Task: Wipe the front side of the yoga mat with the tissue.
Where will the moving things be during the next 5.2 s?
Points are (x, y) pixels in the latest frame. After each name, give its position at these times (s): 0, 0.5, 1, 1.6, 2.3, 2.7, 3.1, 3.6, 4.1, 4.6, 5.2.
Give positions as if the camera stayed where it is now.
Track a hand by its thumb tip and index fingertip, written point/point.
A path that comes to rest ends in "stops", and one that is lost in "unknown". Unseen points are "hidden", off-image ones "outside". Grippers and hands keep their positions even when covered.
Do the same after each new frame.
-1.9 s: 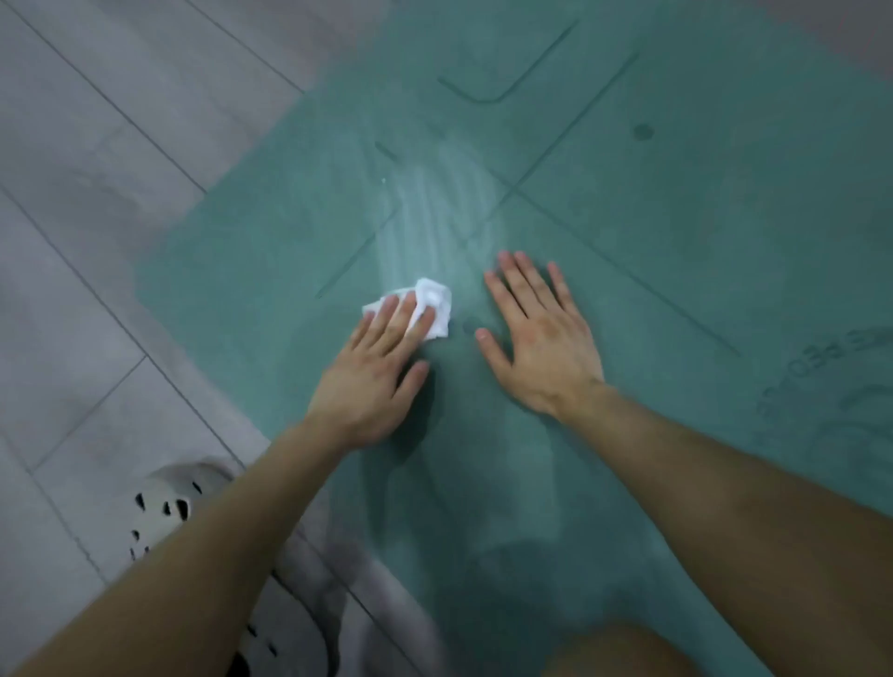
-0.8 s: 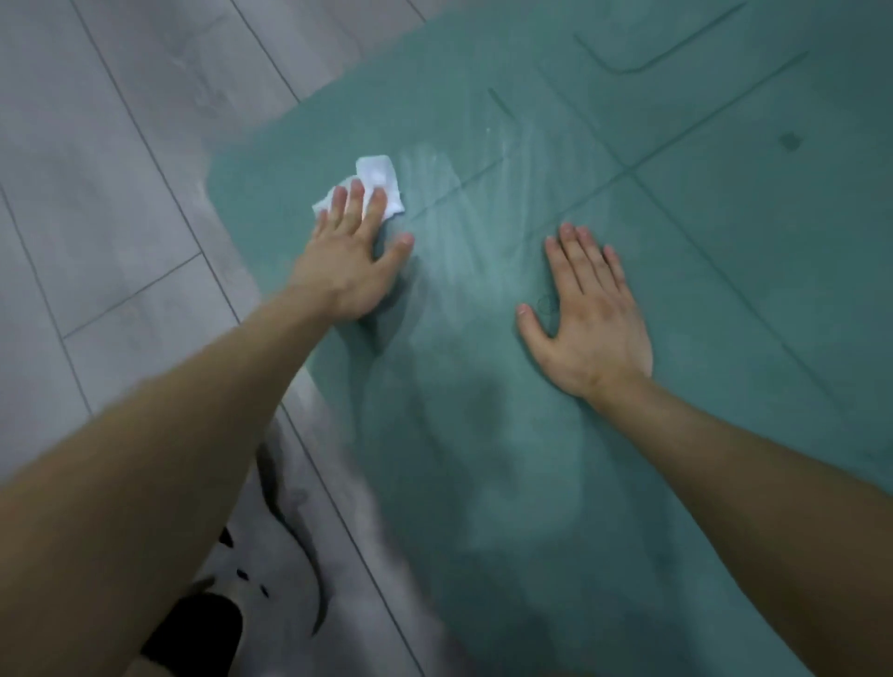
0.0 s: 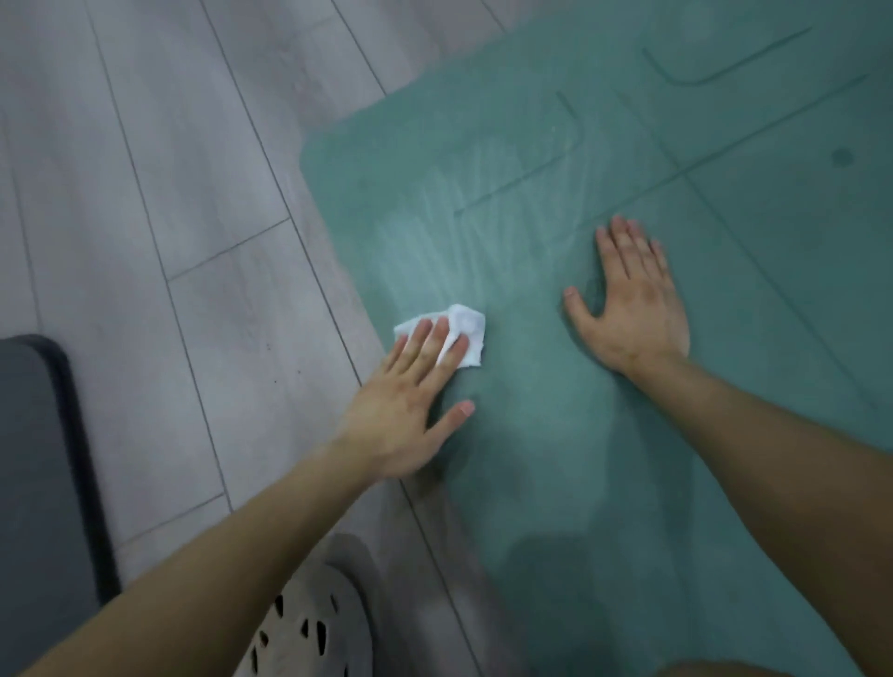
white tissue: (446, 336) (446, 330) (475, 269) (467, 279) (569, 237) (576, 236) (621, 222) (421, 345) (524, 270) (454, 296) (532, 285)
left hand: (469, 400)/(462, 334) (473, 388)/(463, 325) (377, 364)/(412, 306) (431, 384)/(368, 263) (434, 400)/(392, 283) (433, 392)/(393, 275) (432, 387)/(394, 313) (432, 422)/(384, 364) (336, 348)/(373, 295) (335, 327)/(365, 277) (375, 305)/(375, 273)
right hand: (573, 286)/(615, 225) (568, 281)/(605, 226) (534, 342)/(515, 295) (452, 329)/(452, 275) (527, 279)/(551, 227) (535, 279)/(559, 229) (564, 259)/(597, 213) (431, 386)/(413, 341) (490, 310)/(504, 261) (412, 337)/(436, 286) (506, 323)/(517, 274)

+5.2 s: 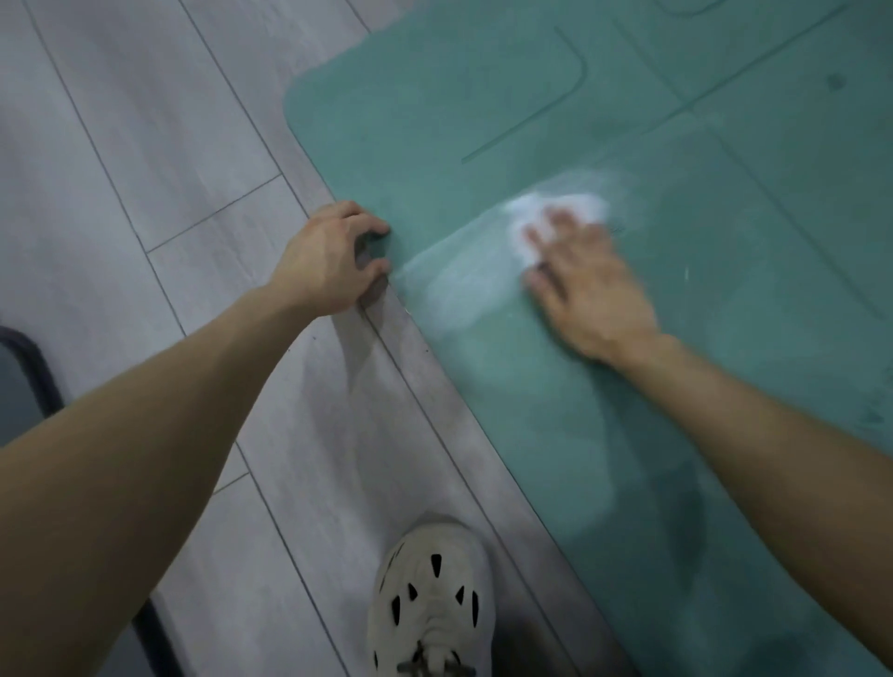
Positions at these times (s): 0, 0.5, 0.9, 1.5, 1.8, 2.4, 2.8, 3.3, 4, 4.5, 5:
white tissue: (553, 226) (661, 171) (679, 198) (693, 139) (614, 310) (686, 326) (712, 217) (748, 201) (804, 311) (826, 270) (744, 265)
left hand: (387, 262)/(381, 229) (384, 245)/(374, 234) (529, 181)/(525, 161) (528, 191)/(532, 159) (530, 188)/(532, 158) (530, 189)/(529, 157) (524, 195)/(523, 158) (572, 214)/(553, 175) (586, 276)/(579, 239) (574, 274)/(575, 234) (567, 277)/(577, 234)
right hand: (529, 267)/(534, 219) (595, 204)/(633, 169) (617, 239)/(648, 190) (624, 164)/(667, 131) (555, 353)/(590, 296) (615, 371)/(660, 312) (637, 250)/(689, 208) (687, 218)/(727, 190) (738, 323)/(780, 291) (761, 281)/(805, 257) (689, 289)/(720, 251)

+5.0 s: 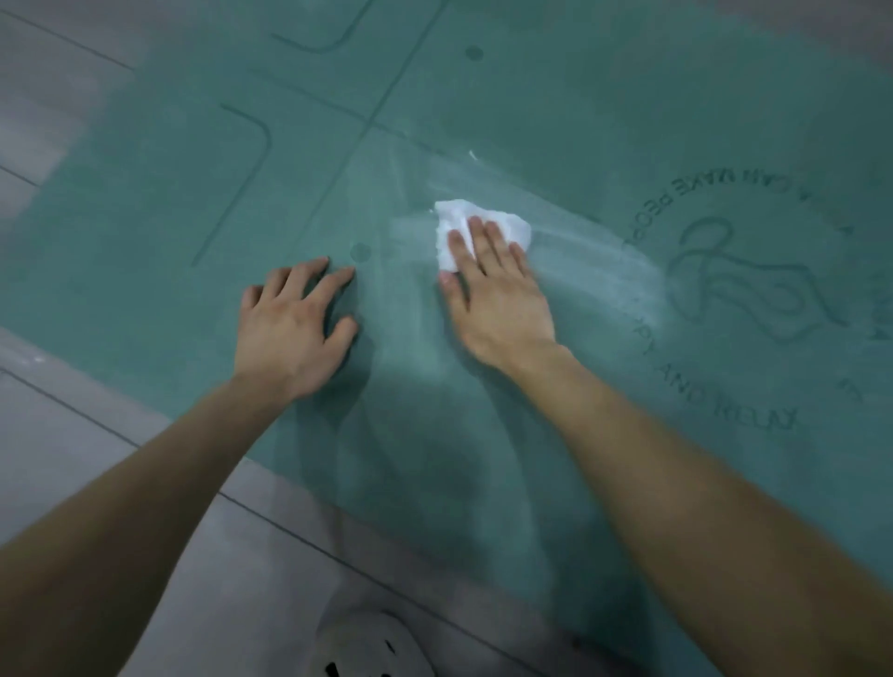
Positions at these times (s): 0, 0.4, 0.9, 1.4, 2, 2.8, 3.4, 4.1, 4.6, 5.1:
white tissue: (479, 235) (381, 295) (327, 350) (285, 384) (359, 223) (352, 168) (305, 439) (257, 445) (288, 430) (260, 417)
left hand: (347, 318)/(341, 274) (330, 308)/(322, 269) (253, 349)/(249, 312) (215, 370)/(194, 334) (217, 374)/(196, 338) (243, 400)/(197, 362) (269, 453)/(226, 394) (215, 481)/(225, 406) (195, 457)/(212, 400) (212, 466)/(216, 412)
right hand: (448, 277)/(460, 230) (348, 345)/(363, 291) (297, 413)/(305, 351) (285, 441)/(277, 377) (313, 275)/(346, 223) (318, 235)/(339, 177) (345, 500)/(296, 452) (287, 511)/(246, 452) (335, 484)/(280, 438) (425, 534)/(371, 486)

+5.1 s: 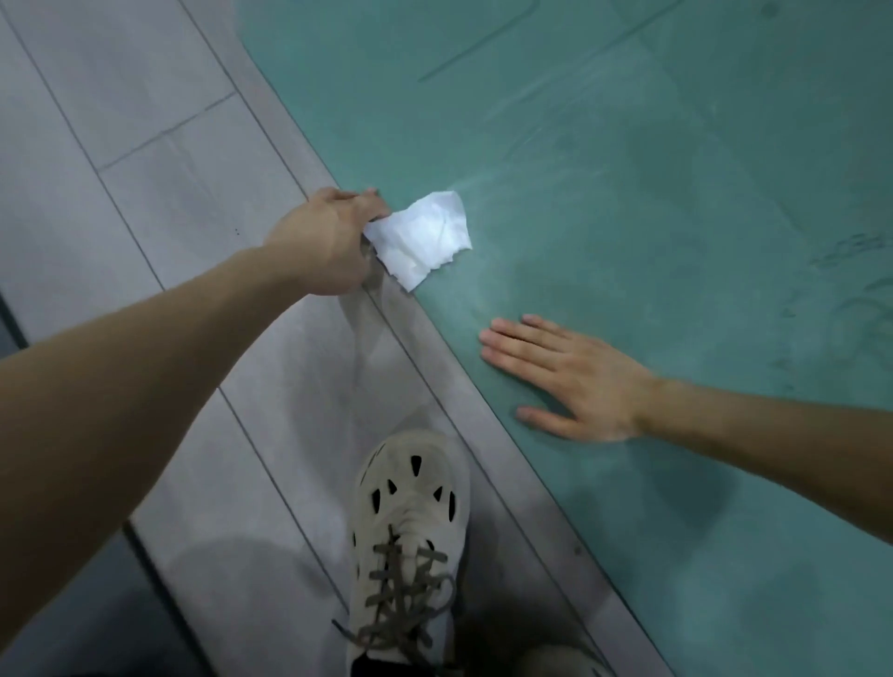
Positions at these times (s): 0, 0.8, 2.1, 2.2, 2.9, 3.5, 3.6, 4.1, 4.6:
white tissue: (421, 237) (444, 249) (642, 207) (532, 298) (736, 163) (591, 160) (692, 122) (804, 221) (784, 250)
left hand: (371, 253)/(389, 215) (383, 273)/(383, 227) (460, 248)/(474, 215) (479, 233)/(491, 202) (496, 218)/(523, 202) (494, 217)/(522, 201) (496, 218)/(522, 200) (539, 265)/(532, 203) (521, 361)/(553, 241)
right hand: (511, 398)/(486, 338) (436, 306)/(416, 242) (579, 253)/(607, 191) (509, 372)/(494, 302) (679, 185)/(711, 138) (566, 210)/(558, 157) (646, 151)/(664, 104) (733, 237)/(776, 191) (709, 259)/(755, 223)

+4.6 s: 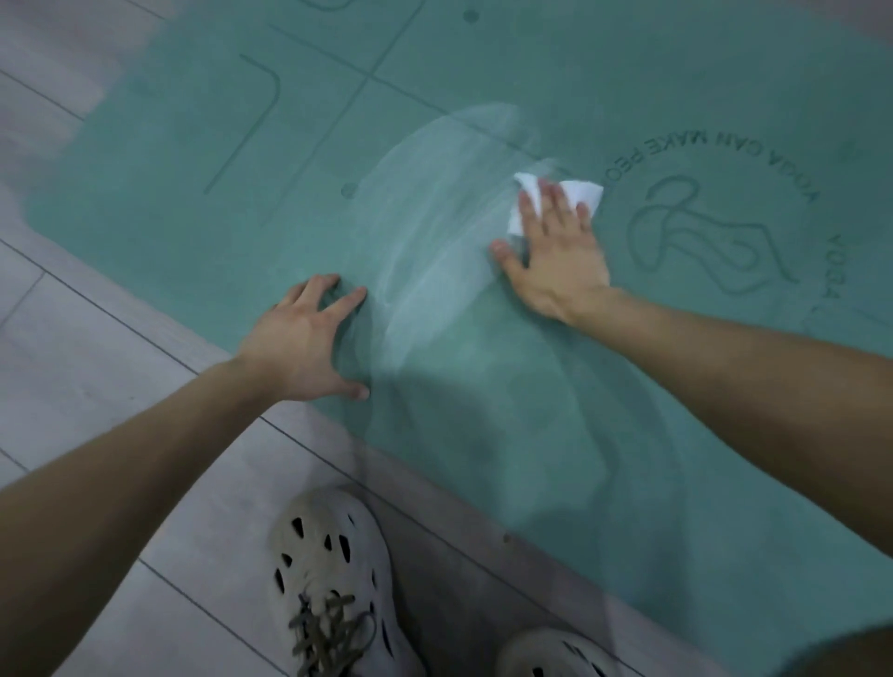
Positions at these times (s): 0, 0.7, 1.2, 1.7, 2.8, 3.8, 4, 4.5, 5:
white tissue: (554, 204) (543, 258) (582, 229) (571, 189) (393, 328) (349, 366) (409, 421) (423, 422) (402, 420)
left hand: (380, 397)/(367, 281) (381, 402)/(367, 283) (385, 400)/(370, 283) (390, 357)/(383, 281) (318, 368)/(317, 310) (318, 392)/(312, 326) (314, 393)/(309, 324) (304, 391)/(310, 322) (271, 381)/(280, 320)
right hand: (498, 239)/(528, 191) (506, 305)/(513, 245) (533, 267)/(555, 213) (514, 208)/(553, 170) (383, 400)/(365, 335) (339, 430)/(326, 365) (413, 490)/(387, 423) (430, 478)/(400, 425) (405, 477)/(378, 425)

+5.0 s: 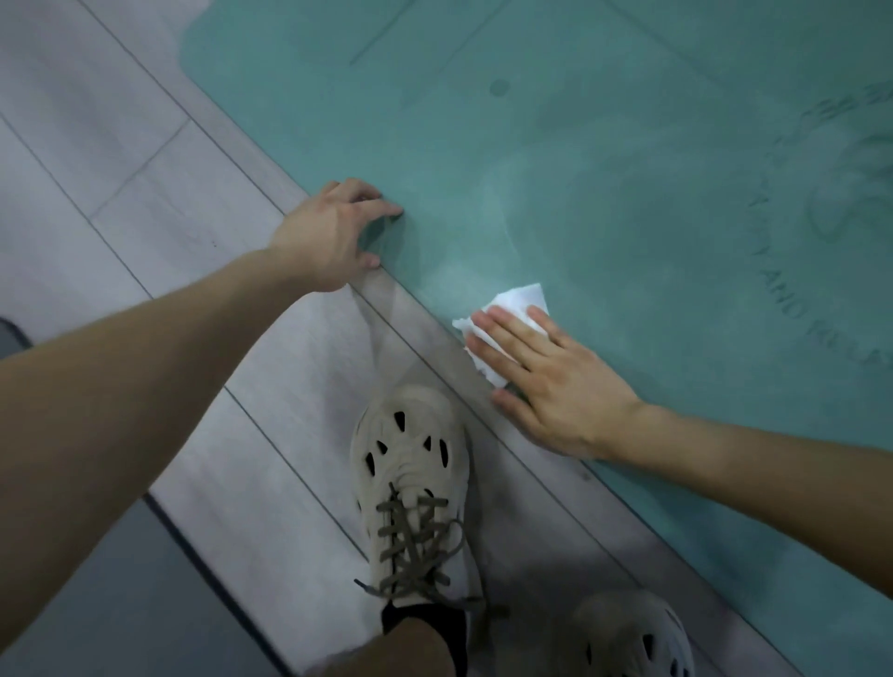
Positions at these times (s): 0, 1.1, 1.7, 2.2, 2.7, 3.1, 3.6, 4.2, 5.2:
white tissue: (504, 331) (705, 246) (848, 200) (877, 175) (881, 199) (688, 193) (726, 268) (879, 409) (686, 341)
left hand: (381, 264)/(400, 206) (527, 196)/(545, 165) (581, 112)/(602, 75) (575, 112)/(602, 72) (578, 106)/(609, 67) (588, 145)/(603, 117) (641, 204)/(661, 167) (642, 204)/(660, 170) (635, 197)/(655, 164)
right hand: (495, 386)/(477, 330) (649, 275)/(679, 221) (785, 178)/(852, 174) (808, 161)/(879, 162) (823, 190)/(882, 184) (637, 209)/(675, 171) (660, 286)/(706, 244) (800, 376)/(876, 373) (617, 349)/(676, 318)

